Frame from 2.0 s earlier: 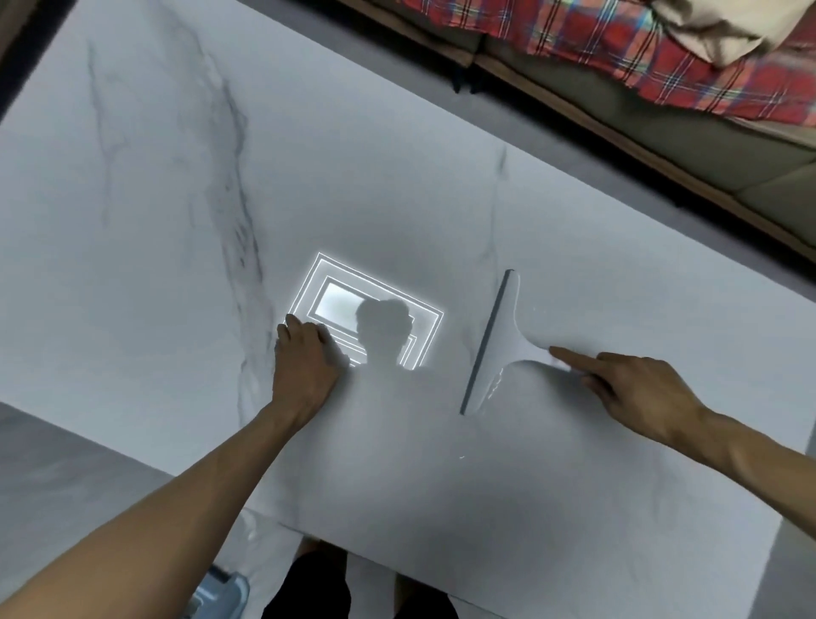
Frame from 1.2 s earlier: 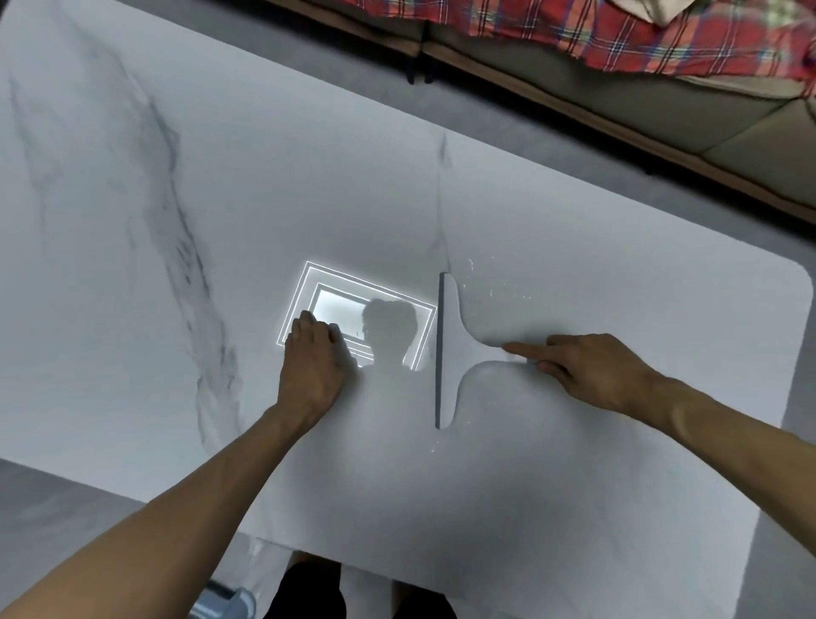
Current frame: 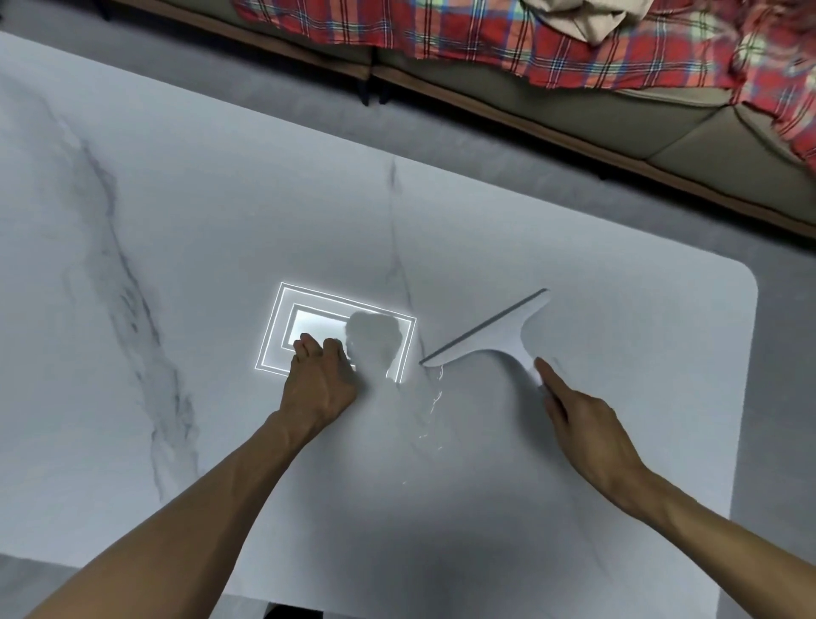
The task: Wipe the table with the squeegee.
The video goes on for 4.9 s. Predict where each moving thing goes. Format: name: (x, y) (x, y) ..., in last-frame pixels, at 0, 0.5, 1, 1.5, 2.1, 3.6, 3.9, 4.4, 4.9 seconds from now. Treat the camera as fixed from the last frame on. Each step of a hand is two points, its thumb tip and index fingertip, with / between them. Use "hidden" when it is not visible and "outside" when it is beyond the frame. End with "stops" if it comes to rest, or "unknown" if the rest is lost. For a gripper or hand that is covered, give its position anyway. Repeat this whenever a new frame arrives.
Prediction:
white squeegee: (500, 336) (458, 201) (381, 371) (563, 376) (528, 218) (614, 307) (615, 247) (581, 427) (406, 562)
left hand: (333, 351)/(331, 348) (251, 402)/(250, 392) (269, 442)/(275, 434) (362, 451)/(368, 453) (383, 430)/(404, 424) (420, 430)/(391, 414) (424, 445)/(391, 405) (396, 424)/(391, 417) (289, 542)/(298, 524)
right hand: (548, 394)/(542, 356) (456, 247)/(460, 217) (454, 396)/(427, 368) (628, 413)/(612, 384) (551, 263)/(542, 234) (632, 351)/(630, 322) (618, 290)/(606, 272) (618, 490)/(614, 437) (477, 593)/(458, 562)

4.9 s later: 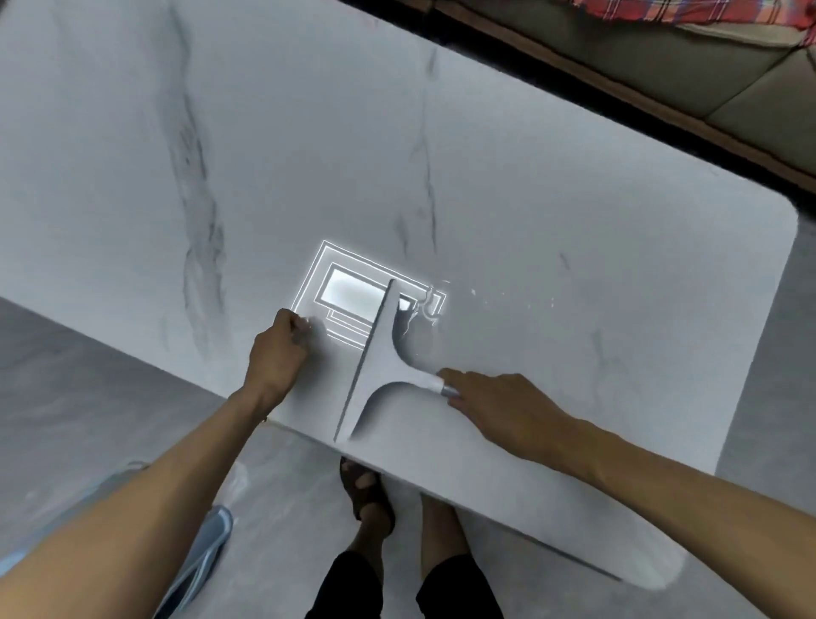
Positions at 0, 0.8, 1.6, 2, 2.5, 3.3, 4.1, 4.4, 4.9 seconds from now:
white squeegee: (385, 366) (488, 422) (322, 410) (467, 340) (513, 396) (561, 430) (481, 485) (603, 485) (542, 546)
left hand: (287, 344)/(298, 334) (337, 421)/(348, 407) (281, 422)/(284, 410) (362, 409)/(372, 398) (370, 384)/(369, 384) (406, 436)/(409, 419) (411, 486)/(427, 473) (466, 489)/(477, 475) (455, 473)/(457, 459)
right hand: (444, 401)/(433, 381) (567, 451)/(545, 430) (376, 391)/(366, 384) (537, 353)/(519, 347) (584, 414)/(566, 392) (637, 445)/(611, 426) (548, 500)/(534, 489) (685, 504)/(659, 488) (602, 536)/(585, 526)

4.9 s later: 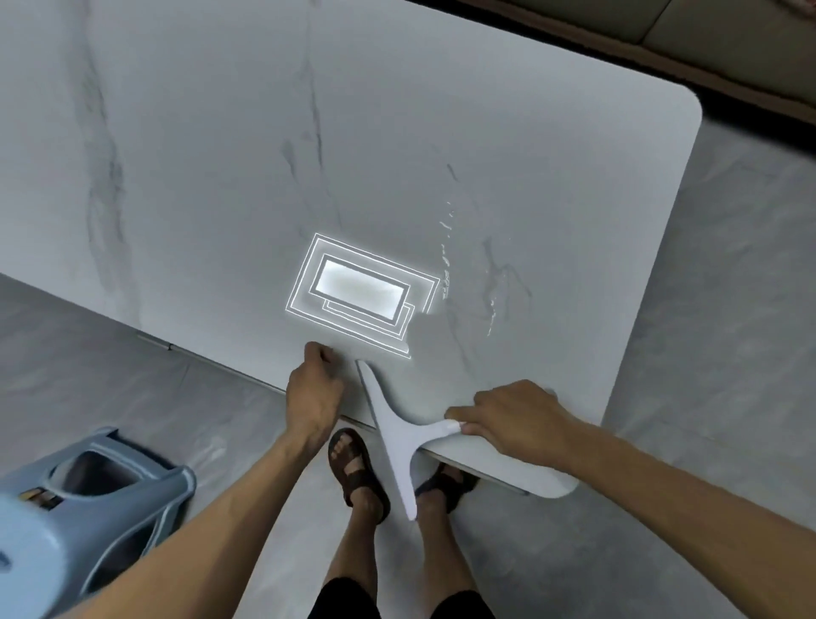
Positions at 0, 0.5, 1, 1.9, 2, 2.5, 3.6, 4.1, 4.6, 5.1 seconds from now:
white squeegee: (404, 437) (331, 316) (523, 280) (507, 62) (503, 108) (605, 168) (701, 70) (635, 218) (651, 118) (556, 233)
left hand: (328, 376)/(330, 362) (290, 360)/(287, 348) (372, 289)/(367, 294) (403, 226)/(398, 207) (406, 225)/(399, 205) (414, 202)/(418, 223) (445, 229)/(446, 222) (451, 234)/(450, 217) (406, 259)/(408, 251) (417, 319)/(418, 304)
right hand: (462, 422)/(454, 419) (389, 307)/(389, 312) (590, 294)/(576, 290) (529, 118)/(531, 97) (535, 159)/(537, 126) (653, 205)/(656, 173) (686, 116)/(712, 90) (621, 278)/(650, 236) (616, 157)/(648, 137) (607, 301)/(599, 254)

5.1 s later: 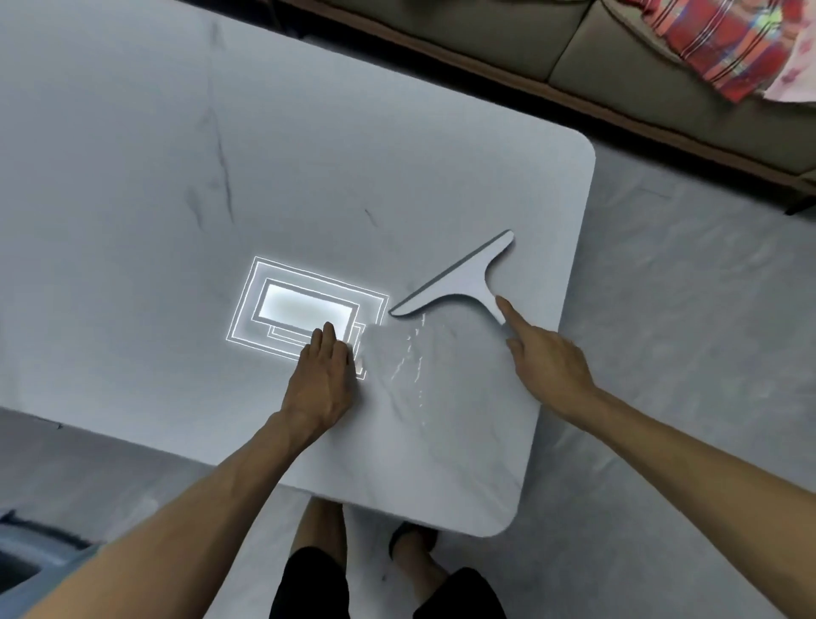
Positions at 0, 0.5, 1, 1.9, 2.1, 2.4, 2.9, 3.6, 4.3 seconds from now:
white squeegee: (468, 278) (558, 250) (439, 237) (392, 473) (341, 494) (410, 483) (525, 485) (529, 492) (565, 476)
left hand: (338, 373)/(340, 355) (327, 433)/(328, 416) (293, 456)/(300, 443) (281, 489)/(290, 475) (292, 495)/(297, 485) (358, 507)/(351, 485) (406, 508)/(406, 512) (431, 500)/(406, 490) (441, 498)/(413, 482)
right hand: (519, 342)/(509, 298) (579, 306)/(573, 270) (445, 292)/(451, 247) (468, 504)/(447, 458) (409, 502)/(385, 471) (485, 484)/(460, 459) (610, 493)/(570, 461) (605, 472)/(551, 443) (645, 458)/(592, 432)

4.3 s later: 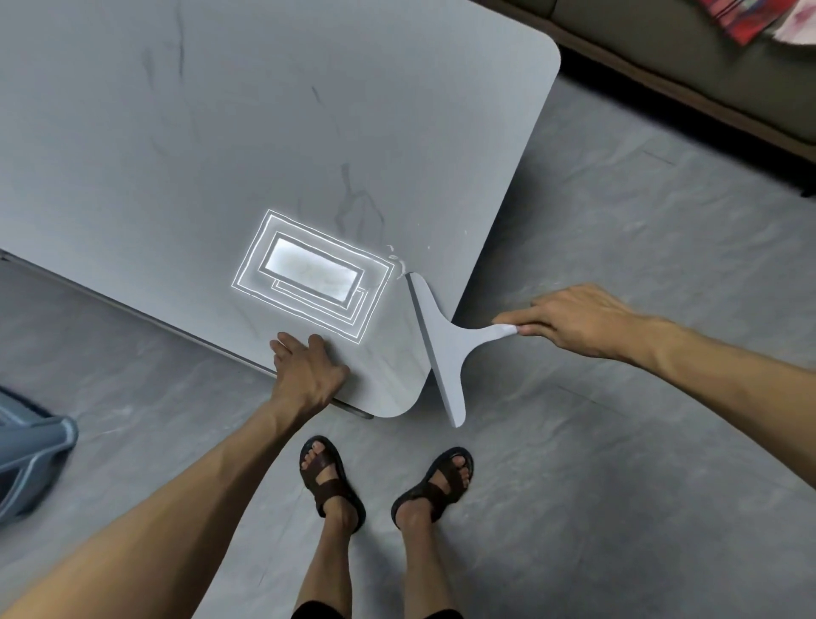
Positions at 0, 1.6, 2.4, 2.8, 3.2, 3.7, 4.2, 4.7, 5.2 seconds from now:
white squeegee: (451, 345) (439, 140) (525, 240) (513, 176) (464, 282) (532, 248) (355, 254) (499, 351) (273, 371)
left hand: (337, 365)/(317, 351) (313, 339)/(312, 326) (320, 365)/(319, 346) (327, 368)/(325, 349) (322, 362)/(322, 349) (286, 381)/(292, 365) (264, 386)/(265, 373) (288, 393)/(287, 373) (242, 382)/(242, 369)
right hand: (526, 325)/(490, 310) (447, 188)/(456, 151) (582, 286)/(568, 250) (512, 214)/(513, 193) (505, 344)/(498, 296) (560, 285)/(545, 264) (383, 314)/(379, 262) (563, 365)/(549, 339) (322, 348)/(324, 337)

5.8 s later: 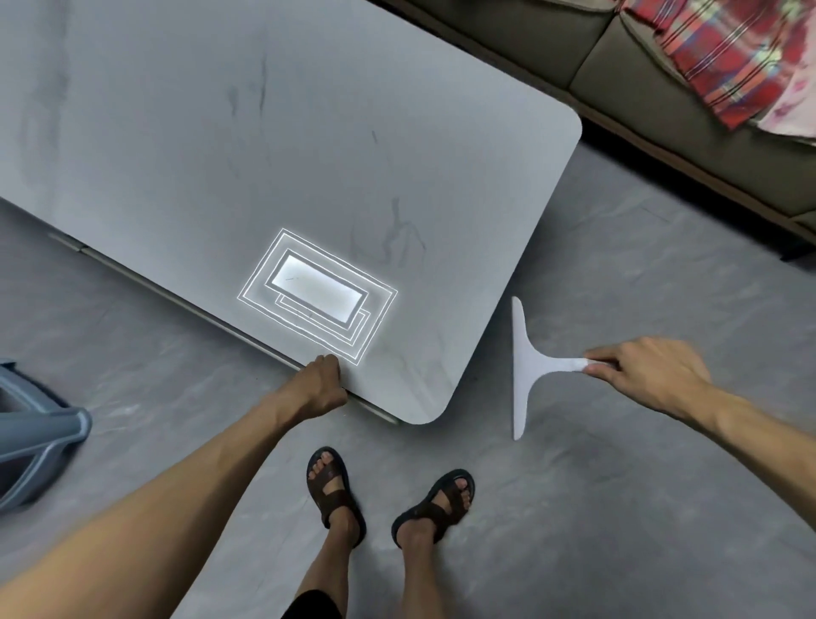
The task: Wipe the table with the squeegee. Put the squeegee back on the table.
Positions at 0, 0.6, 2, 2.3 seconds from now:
white squeegee: (532, 365) (481, 291) (548, 424) outside
left hand: (336, 397)/(332, 385) (310, 335)/(313, 328) outside outside
right hand: (580, 357)/(572, 351) (536, 306)/(547, 332) (596, 446)/(559, 422) outside

